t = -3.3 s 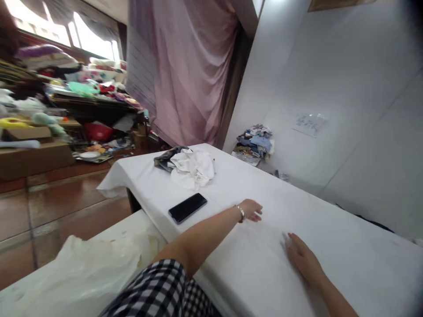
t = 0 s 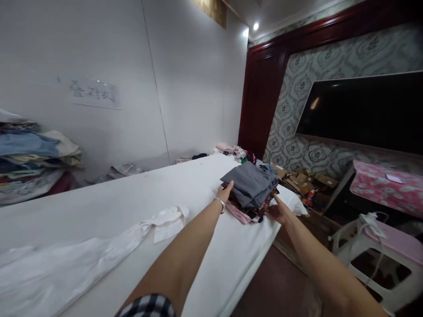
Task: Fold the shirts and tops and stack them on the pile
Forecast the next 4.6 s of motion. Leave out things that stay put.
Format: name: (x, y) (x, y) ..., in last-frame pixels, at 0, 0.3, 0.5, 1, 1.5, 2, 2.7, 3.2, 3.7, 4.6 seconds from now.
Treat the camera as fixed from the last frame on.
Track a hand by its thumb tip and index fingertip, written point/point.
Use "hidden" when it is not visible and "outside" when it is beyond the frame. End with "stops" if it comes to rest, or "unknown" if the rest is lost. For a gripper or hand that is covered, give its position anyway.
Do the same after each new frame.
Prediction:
white satin checked shirt: (63, 269) (63, 269) (63, 269) (63, 269) (63, 269) (63, 269) (48, 296) (68, 291) outside outside
stack of folded clothes with gray top: (251, 189) (250, 189) (248, 189) (244, 165) (229, 173) (230, 177) stops
left hand: (233, 181)/(226, 184) (237, 184)/(232, 184) (234, 185)/(231, 184) (228, 159)/(225, 155) (228, 181)/(224, 173) (145, 219)/(146, 209) outside outside outside outside
right hand: (273, 194)/(265, 201) (268, 190)/(261, 199) (265, 189)/(259, 196) (255, 172)/(249, 171) (238, 179)/(238, 182) (219, 198)/(217, 192) (89, 315)/(77, 301) (149, 241)/(148, 236) outside outside

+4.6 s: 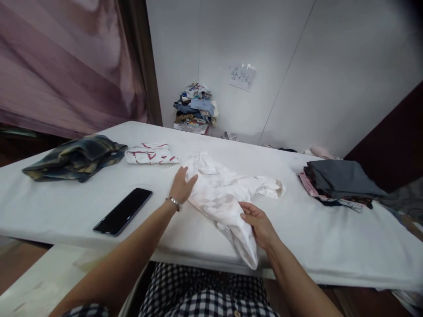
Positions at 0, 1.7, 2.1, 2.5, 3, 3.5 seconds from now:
white satin checked shirt: (221, 195) (198, 161) (228, 165) (231, 189) (226, 189) (226, 188)
left hand: (195, 176)/(190, 169) (153, 79)/(171, 84) (290, 126)/(281, 138) (225, 169)/(223, 170) (213, 195)/(212, 196) (214, 185)/(212, 188)
right hand: (241, 215)/(238, 204) (230, 181)/(229, 189) (236, 165)/(234, 169) (270, 184)/(267, 184) (266, 165)/(263, 165) (254, 174)/(249, 169)

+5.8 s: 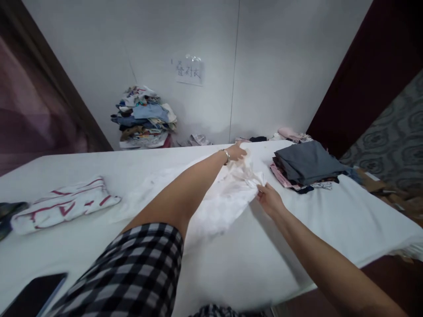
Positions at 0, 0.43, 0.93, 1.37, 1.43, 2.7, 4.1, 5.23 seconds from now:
white satin checked shirt: (215, 201) (209, 209) (204, 204) (211, 199) (212, 199) (208, 230) (206, 219) (216, 205)
left hand: (251, 150)/(248, 145) (196, 217)/(196, 217) (204, 257)/(202, 264) (202, 229)/(206, 213) (199, 227)/(202, 210) (124, 273)/(135, 267) (151, 172)/(149, 167) (128, 222)/(133, 221)
right hand: (256, 185)/(258, 181) (247, 212)/(244, 210) (207, 255)/(200, 250) (264, 247)/(261, 240) (270, 247)/(268, 240) (324, 252)/(318, 244) (281, 211)/(280, 211) (302, 189)/(289, 193)

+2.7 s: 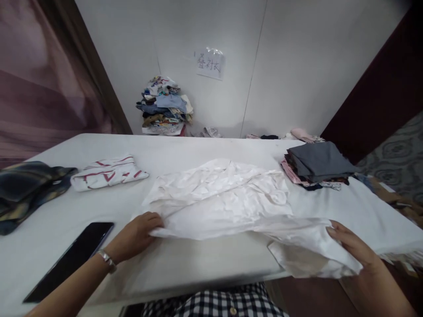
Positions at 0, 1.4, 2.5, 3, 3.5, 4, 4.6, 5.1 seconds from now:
white satin checked shirt: (225, 204) (222, 196) (231, 186) (226, 185) (223, 184) (218, 181) (226, 186) (220, 186)
left hand: (156, 227)/(164, 225) (175, 153)/(173, 149) (157, 191)/(160, 192) (159, 187)/(158, 185) (164, 178)/(154, 174) (231, 198)/(230, 189) (218, 181)/(219, 184) (181, 178)/(182, 173)
right hand: (324, 231)/(319, 227) (290, 196)/(288, 197) (311, 180)/(298, 183) (274, 187)/(282, 177) (285, 175)/(288, 167) (275, 172)/(276, 163) (269, 199)/(268, 187) (267, 194)/(262, 192)

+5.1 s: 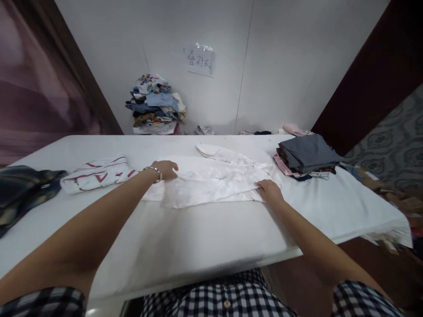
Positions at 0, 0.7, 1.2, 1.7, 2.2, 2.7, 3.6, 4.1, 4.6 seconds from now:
left hand: (176, 175)/(177, 171) (186, 201)/(185, 193) (171, 175)/(171, 177) (166, 176)/(166, 179) (174, 176)/(177, 174) (159, 181)/(164, 179) (161, 187)/(162, 186) (161, 197)/(162, 193) (161, 196)/(158, 203)
right hand: (261, 187)/(256, 185) (261, 189)/(256, 183) (261, 181)/(260, 182) (258, 185)/(256, 178) (261, 185)/(259, 182) (265, 195)/(260, 192) (271, 186)/(266, 184) (267, 203)/(261, 191) (279, 195)/(268, 193)

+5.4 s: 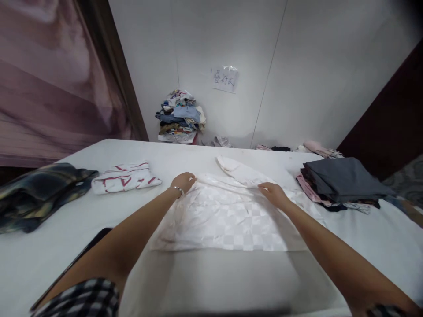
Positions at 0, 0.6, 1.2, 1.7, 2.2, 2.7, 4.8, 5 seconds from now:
white satin checked shirt: (228, 214) (230, 211) (226, 214) (230, 211) (238, 214) (237, 215) hidden (240, 221)
left hand: (196, 178)/(195, 180) (209, 168)/(209, 167) (203, 182)/(200, 177) (203, 175)/(200, 172) (230, 176)/(223, 171) (232, 174)/(232, 177) (204, 198)/(205, 195) (196, 175)/(210, 182)
right hand: (261, 188)/(257, 187) (259, 156)/(257, 158) (259, 170)/(260, 174) (263, 163)/(262, 163) (252, 202)/(248, 201) (238, 180)/(239, 180) unknown

